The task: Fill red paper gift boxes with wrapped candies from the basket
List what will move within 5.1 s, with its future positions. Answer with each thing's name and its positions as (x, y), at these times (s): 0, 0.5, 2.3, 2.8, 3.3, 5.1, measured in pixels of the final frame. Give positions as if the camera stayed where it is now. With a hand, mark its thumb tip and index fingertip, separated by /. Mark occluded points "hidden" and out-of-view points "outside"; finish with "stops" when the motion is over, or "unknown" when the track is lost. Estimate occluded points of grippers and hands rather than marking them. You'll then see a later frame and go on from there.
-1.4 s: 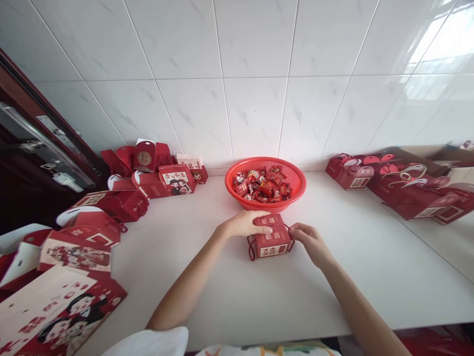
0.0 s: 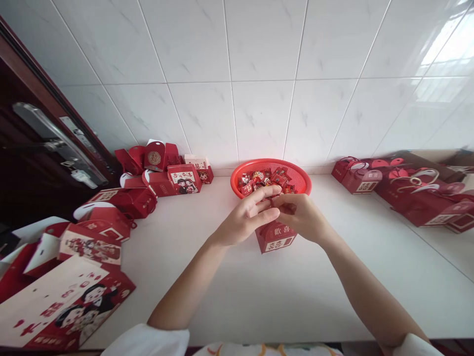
red gift box with cord handles: (276, 232) (283, 232) (381, 189) (375, 188) stops
left hand: (279, 208)/(283, 188) (278, 216)/(277, 204) (306, 269)/(316, 268) (304, 270)/(314, 271) (303, 264)/(311, 265) unknown
right hand: (270, 211)/(274, 217) (276, 201)/(281, 207) (385, 178)/(392, 177) (370, 192)/(370, 195) unknown

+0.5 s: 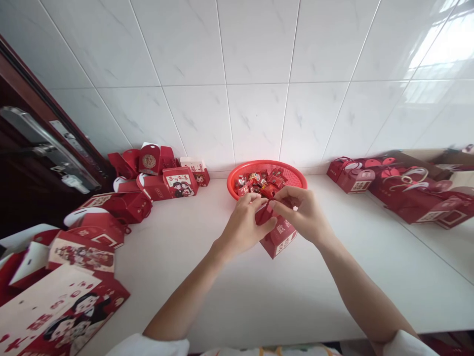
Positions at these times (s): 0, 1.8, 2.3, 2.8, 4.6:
red gift box with cord handles: (277, 233) (373, 188) (368, 188) stops
left hand: (274, 218)/(273, 205) (303, 269)/(313, 269) (301, 270)/(312, 271) (300, 265)/(308, 266) unknown
right hand: (272, 202)/(276, 209) (378, 178)/(384, 176) (364, 191)/(365, 195) unknown

